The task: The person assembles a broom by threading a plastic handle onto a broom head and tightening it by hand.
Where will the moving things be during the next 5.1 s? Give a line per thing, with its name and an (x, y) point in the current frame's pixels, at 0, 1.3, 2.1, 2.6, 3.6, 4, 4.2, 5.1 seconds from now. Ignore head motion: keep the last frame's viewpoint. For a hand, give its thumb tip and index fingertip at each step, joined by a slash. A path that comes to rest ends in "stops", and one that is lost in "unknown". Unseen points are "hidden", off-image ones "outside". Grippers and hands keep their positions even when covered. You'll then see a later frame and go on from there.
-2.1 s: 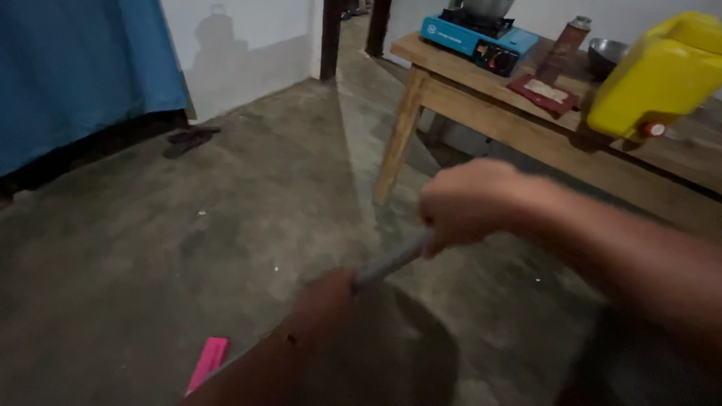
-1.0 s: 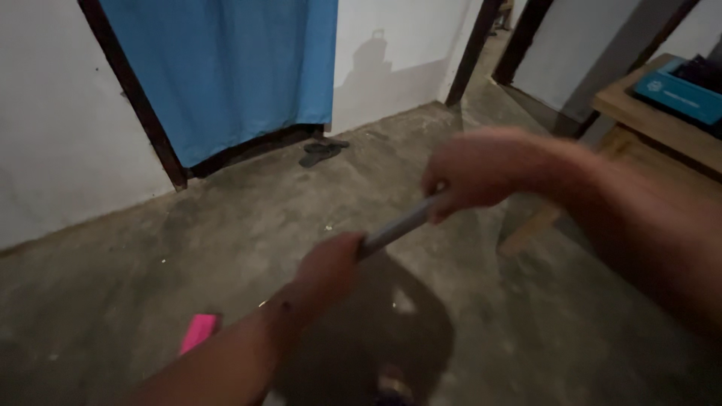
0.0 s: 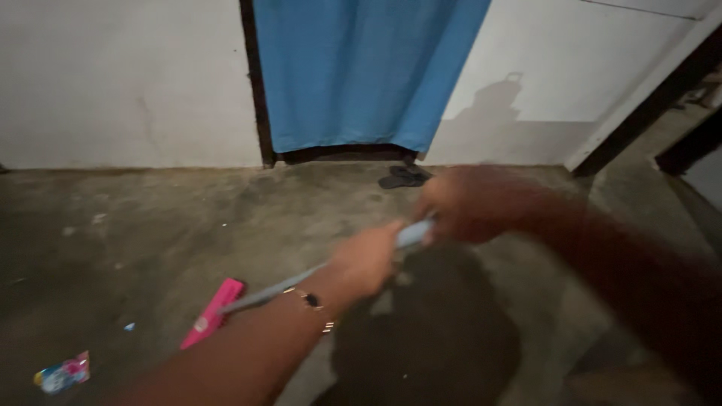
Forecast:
pink broom with gray handle: (299, 280) (442, 143) (430, 97) (505, 74) (498, 39) (339, 107) (306, 101) (258, 84)
left hand: (391, 265)/(397, 238) (429, 164)/(428, 156) (419, 121)/(420, 104) (493, 99)/(488, 98) (490, 60)/(493, 48) (386, 112)/(393, 101) (350, 105)/(355, 98) (303, 97)/(306, 96)
right hand: (428, 239)/(427, 232) (467, 133)/(471, 135) (449, 83)/(450, 87) (527, 59)/(525, 69) (523, 22)/(524, 25) (415, 82)/(416, 87) (379, 79)/(376, 80) (335, 66)/(339, 71)

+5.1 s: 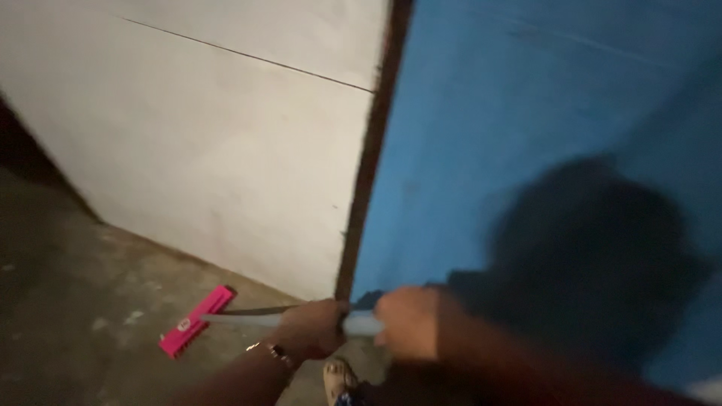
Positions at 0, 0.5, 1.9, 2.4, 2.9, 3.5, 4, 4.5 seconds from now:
pink broom with gray handle: (265, 320) (328, 209) (206, 293) outside outside outside (108, 377) outside
left hand: (334, 333)/(344, 321) (312, 238)/(319, 223) (203, 304)/(196, 271) outside outside outside/(165, 384) (130, 368)/(132, 343) outside
right hand: (383, 344)/(392, 340) (349, 200)/(328, 195) (212, 321)/(190, 312) outside outside outside (116, 390)/(90, 400) outside

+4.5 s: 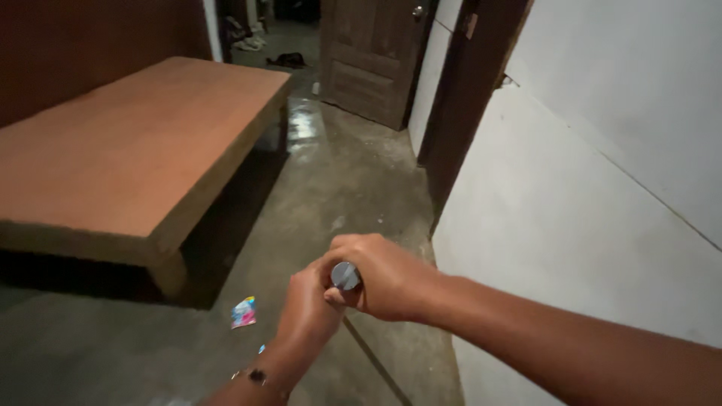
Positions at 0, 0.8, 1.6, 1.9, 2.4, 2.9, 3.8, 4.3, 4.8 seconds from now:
pink broom with gray handle: (344, 275) outside (144, 361) (169, 279) (193, 262) (166, 203) (23, 286) (45, 310) (10, 314)
colorful plastic wrapper: (244, 312) hidden hidden hidden (247, 251) (263, 251) (281, 252) stops
left hand: (341, 284)/(347, 262) outside (185, 355)/(183, 340) (196, 285)/(201, 275) (219, 270)/(228, 255) (175, 220)/(184, 214) (82, 285)/(88, 277) (65, 289)/(96, 288) outside
right hand: (330, 302)/(325, 284) outside (119, 382)/(102, 368) (138, 285)/(137, 277) (169, 258)/(166, 249) (120, 214)/(122, 202) outside outside (55, 352)/(67, 329)

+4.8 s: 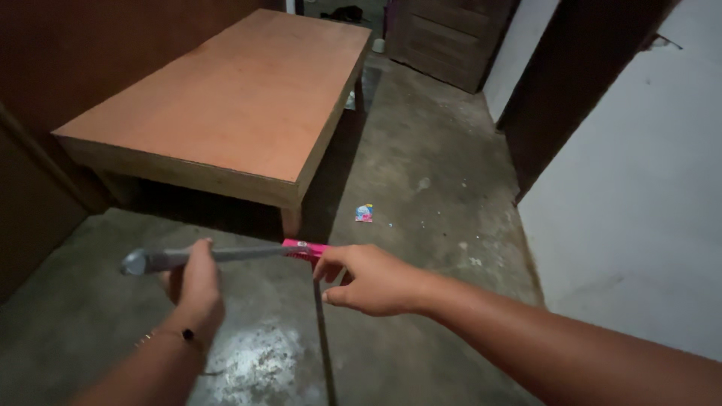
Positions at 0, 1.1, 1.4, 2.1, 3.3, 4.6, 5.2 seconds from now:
pink broom with gray handle: (226, 255) (321, 233) (286, 196) (331, 191) (383, 108) (450, 219) (415, 241)
left hand: (203, 239)/(200, 253) (340, 230)/(342, 227) (303, 186)/(306, 188) (319, 192)/(328, 173) (398, 127)/(403, 128) (440, 233)/(451, 240) (406, 253)/(410, 262)
right hand: (327, 298)/(320, 277) (345, 221)/(339, 230) (310, 205)/(309, 199) (340, 201)/(340, 202) (396, 116)/(406, 121) (475, 209)/(486, 225) (426, 243)/(434, 259)

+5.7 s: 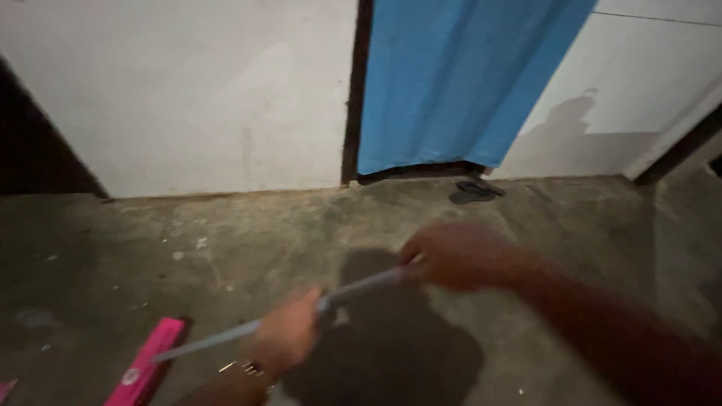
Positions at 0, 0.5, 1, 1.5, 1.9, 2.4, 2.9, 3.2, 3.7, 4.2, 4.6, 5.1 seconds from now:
pink broom with gray handle: (327, 302) (454, 245) (238, 273) (204, 174) (263, 146) (210, 128) (217, 138) (312, 90) (279, 127) (217, 125) (263, 69) (220, 71)
left hand: (316, 321)/(318, 300) (433, 267)/(435, 257) (234, 289)/(238, 278) (199, 193)/(212, 178) (262, 174)/(268, 167) (211, 161)/(217, 155) (215, 160)/(221, 163) (306, 121)/(309, 115) (270, 146)/(280, 142) (216, 140)/(220, 142) (261, 111)/(273, 87) (224, 102)/(231, 99)
right hand: (394, 280)/(404, 279) (523, 214)/(527, 207) (276, 258)/(296, 250) (237, 134)/(259, 134) (276, 95)/(301, 95) (224, 89)/(244, 88) (247, 98)/(259, 106) (339, 45)/(346, 47) (300, 92)/(307, 92) (238, 109)/(252, 109) (267, 35)/(285, 30) (218, 38)/(231, 32)

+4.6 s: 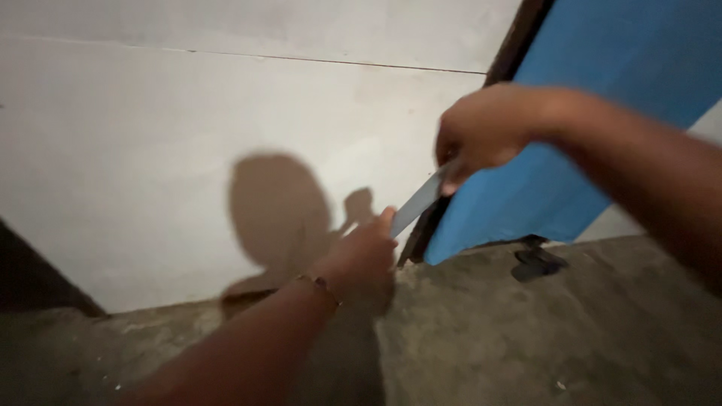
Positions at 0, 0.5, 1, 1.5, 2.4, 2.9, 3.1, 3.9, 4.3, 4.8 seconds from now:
pink broom with gray handle: (404, 217) (323, 209) (175, 322) (208, 211) (178, 178) (86, 268) (45, 281) outside outside outside
left hand: (389, 266)/(393, 223) (314, 238)/(317, 229) (173, 332)/(187, 320) (205, 241)/(210, 231) (178, 211)/(172, 192) (148, 265)/(135, 250) (117, 272)/(99, 264) outside outside outside
right hand: (446, 193)/(456, 176) (354, 186)/(360, 169) (213, 298)/(229, 296) (228, 176)/(240, 167) (195, 139)/(182, 151) (164, 228)/(168, 233) (115, 259)/(119, 262) outside outside outside

